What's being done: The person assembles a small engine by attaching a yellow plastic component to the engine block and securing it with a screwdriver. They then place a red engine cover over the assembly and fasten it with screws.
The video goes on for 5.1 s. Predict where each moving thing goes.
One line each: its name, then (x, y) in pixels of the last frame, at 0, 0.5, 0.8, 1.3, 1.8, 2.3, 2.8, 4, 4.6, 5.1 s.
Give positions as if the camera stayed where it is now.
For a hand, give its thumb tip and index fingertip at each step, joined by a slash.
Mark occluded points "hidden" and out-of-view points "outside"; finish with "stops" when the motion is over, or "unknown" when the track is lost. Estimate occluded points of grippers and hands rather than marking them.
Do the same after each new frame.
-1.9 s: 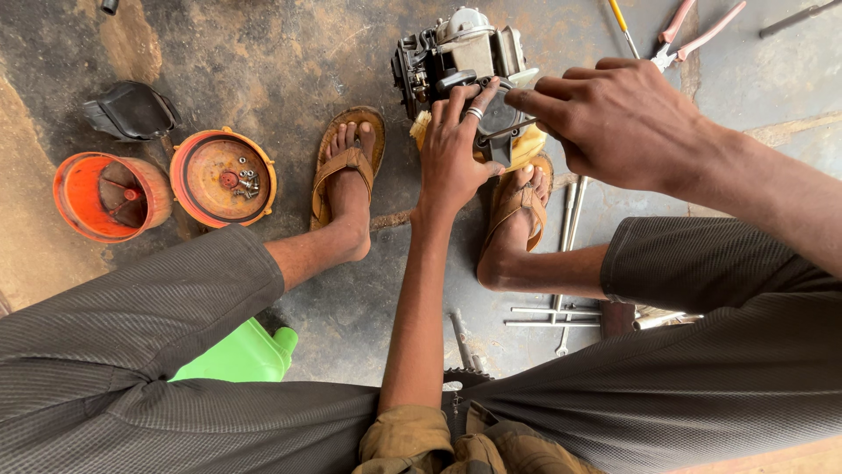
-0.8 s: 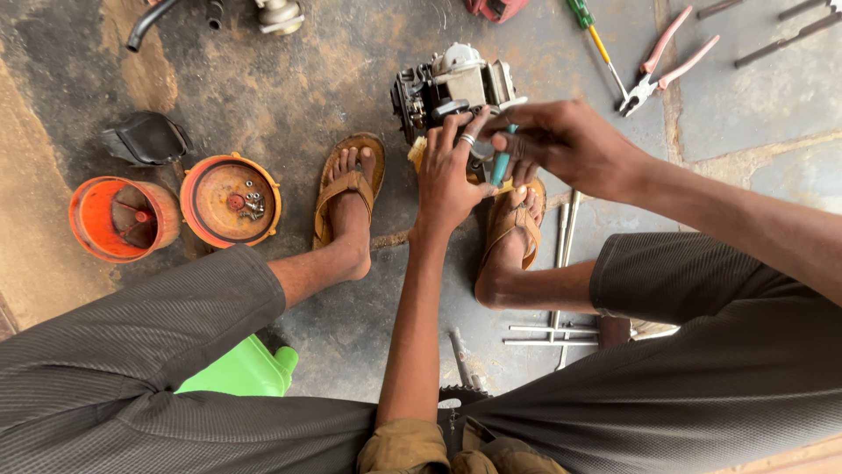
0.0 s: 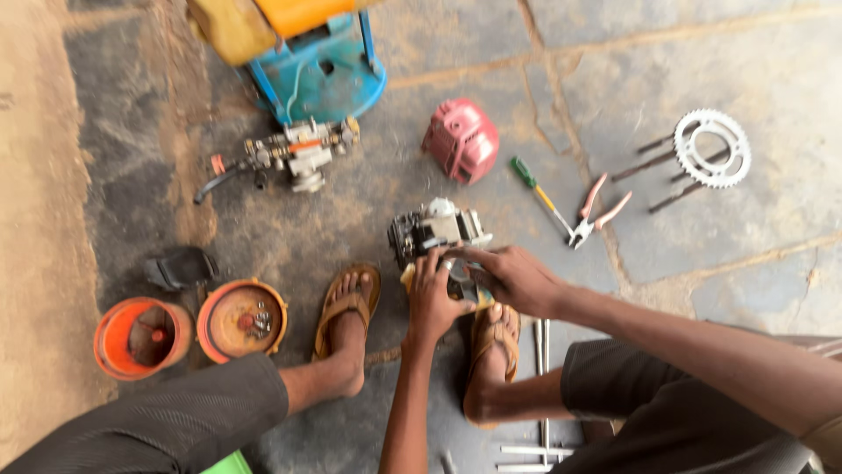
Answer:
teal T-handle screwdriver: (476, 278) (476, 287) (463, 290) (473, 288) (468, 287) (465, 292) (467, 293) (477, 294) stops
right hand: (474, 281)/(457, 256) (474, 275)/(452, 251) (476, 282)/(464, 259) (479, 296)/(457, 272) (457, 306)/(448, 284) (467, 301)/(458, 263) (469, 301)/(458, 272) (476, 310)/(462, 281) (482, 309)/(460, 287) (477, 311)/(465, 281)

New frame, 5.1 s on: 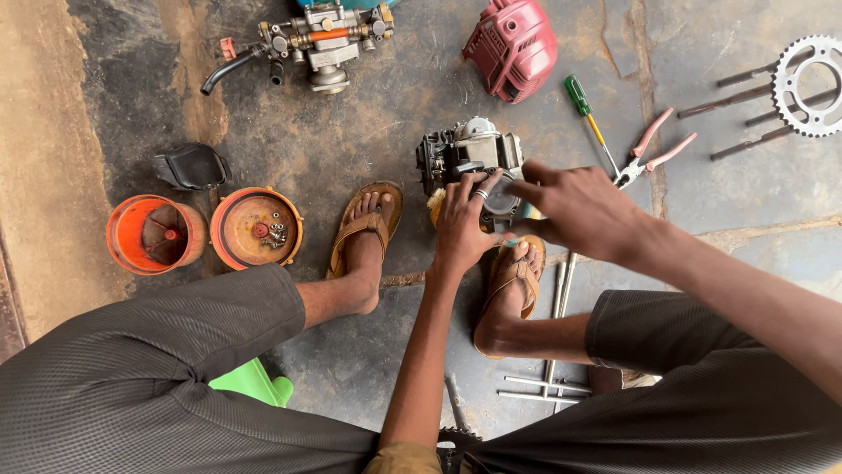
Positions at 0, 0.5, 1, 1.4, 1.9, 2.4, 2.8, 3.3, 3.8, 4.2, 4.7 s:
teal T-handle screwdriver: (521, 212) (513, 212) (524, 211) (520, 217) (516, 206) (541, 156) (536, 152) (525, 163) (520, 171) (526, 156) (520, 156)
right hand: (515, 232)/(506, 198) (525, 219)/(509, 194) (507, 225)/(499, 188) (507, 243)/(495, 201) (516, 224)/(516, 212) (542, 168)/(537, 154) (534, 163)/(533, 148) (532, 172)/(524, 158) (533, 176)/(515, 162) (519, 179)/(512, 147) (537, 173)/(537, 159)

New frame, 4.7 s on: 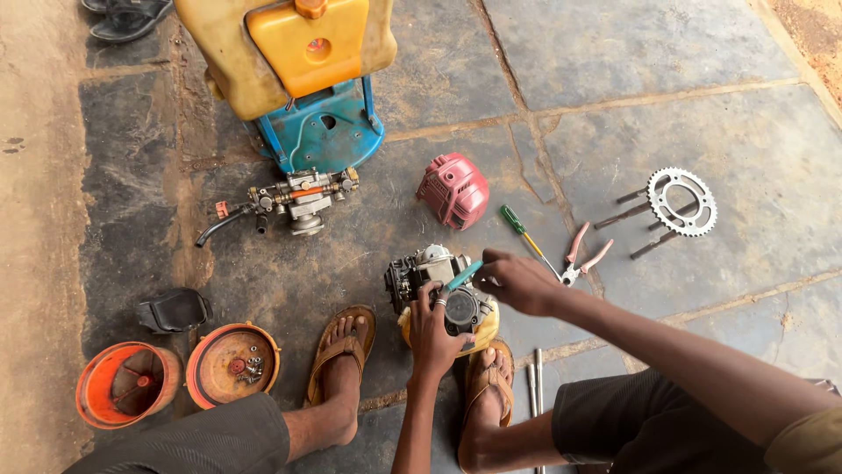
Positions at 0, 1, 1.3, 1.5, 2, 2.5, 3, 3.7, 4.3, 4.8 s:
teal T-handle screwdriver: (464, 275) (463, 264) (473, 265) (466, 257) (463, 260) (465, 276) (467, 270) (463, 261) (464, 275) (466, 257)
right hand: (481, 288)/(480, 276) (460, 276)/(459, 254) (460, 284)/(457, 262) (459, 273)/(459, 247) (458, 268)/(450, 252) (457, 273)/(446, 258) (468, 287)/(457, 259) (460, 272)/(461, 255) (462, 267)/(448, 251) (464, 268)/(460, 245)

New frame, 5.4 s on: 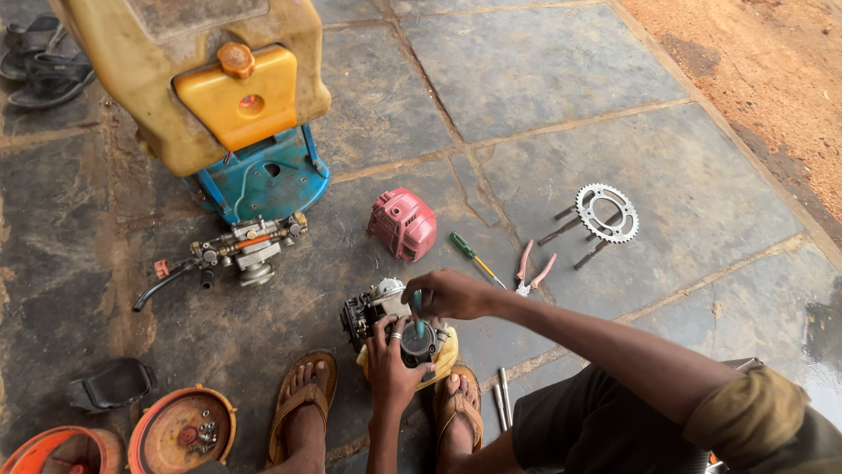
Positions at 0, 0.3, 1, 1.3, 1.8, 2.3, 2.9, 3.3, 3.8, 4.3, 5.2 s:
teal T-handle screwdriver: (418, 311) (420, 309) (417, 310) (418, 292) (423, 288) (422, 292) (420, 295) (432, 316) (430, 333) (420, 343) (431, 346)
left hand: (435, 368)/(405, 319) (436, 368)/(404, 318) (437, 367)/(403, 317) (437, 368)/(404, 318) (436, 368)/(405, 318) (436, 368)/(406, 318) (436, 371)/(401, 320) (424, 381)/(405, 324) (416, 382)/(407, 327) (415, 383)/(405, 328) (423, 376)/(401, 323)
right hand: (414, 309)/(405, 300) (412, 307)/(406, 290) (423, 327)/(399, 298) (416, 305)/(414, 293) (419, 298)/(418, 290) (413, 301)/(411, 284) (429, 307)/(407, 276) (435, 328)/(413, 307) (436, 343)/(410, 326) (443, 349)/(400, 345) (423, 373)/(412, 340)

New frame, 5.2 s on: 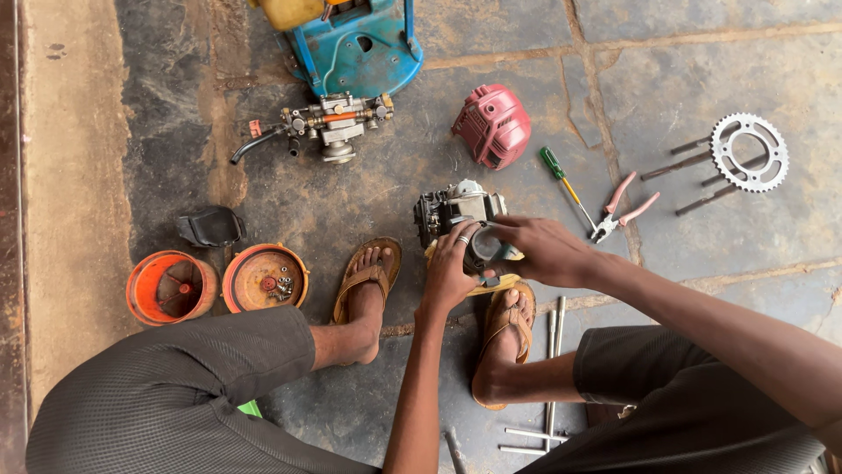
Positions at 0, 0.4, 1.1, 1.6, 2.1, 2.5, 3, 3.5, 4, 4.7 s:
teal T-handle screwdriver: (503, 250) (499, 258) (493, 252) (498, 246) (489, 262) (485, 252) hidden hidden hidden (497, 235)
left hand: (485, 280)/(475, 224) (488, 285)/(477, 224) (488, 285)/(473, 223) (490, 286)/(474, 224) (487, 287)/(474, 224) (486, 285)/(470, 225) (489, 291)/(472, 221) (493, 286)/(468, 224) (491, 295)/(475, 222) (496, 301)/(468, 254)
right hand: (488, 273)/(484, 240) (491, 276)/(481, 249) (500, 255)/(483, 225) (502, 271)/(481, 245) (511, 258)/(480, 244) (484, 261)/(470, 236) (523, 247)/(470, 254) (505, 237)/(493, 240) (500, 255)/(507, 245) (492, 256)/(511, 249)

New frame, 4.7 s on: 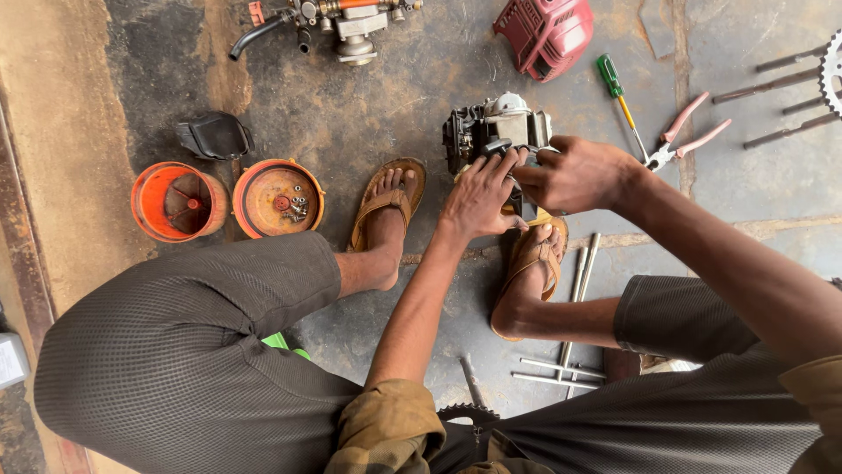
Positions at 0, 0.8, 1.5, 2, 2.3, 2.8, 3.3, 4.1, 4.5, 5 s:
teal T-handle screwdriver: (541, 161) hidden hidden hidden (558, 197) (564, 197) (571, 196) (583, 188) (571, 191) (576, 179)
left hand: (525, 235)/(499, 180) (522, 238)/(506, 168) (520, 240)/(514, 160) (526, 241)/(518, 148) (528, 239)/(516, 146) (526, 236)/(512, 146) (519, 237)/(511, 144) (512, 232)/(511, 141) stops
right hand: (531, 185)/(556, 179) (535, 192)/(552, 193) (532, 196)/(536, 190) (557, 201)/(531, 191) (562, 197)/(533, 187) (553, 199)/(524, 192) (558, 189)/(554, 177) (561, 170)/(576, 168) (545, 183)/(558, 159) (549, 146)/(543, 141)

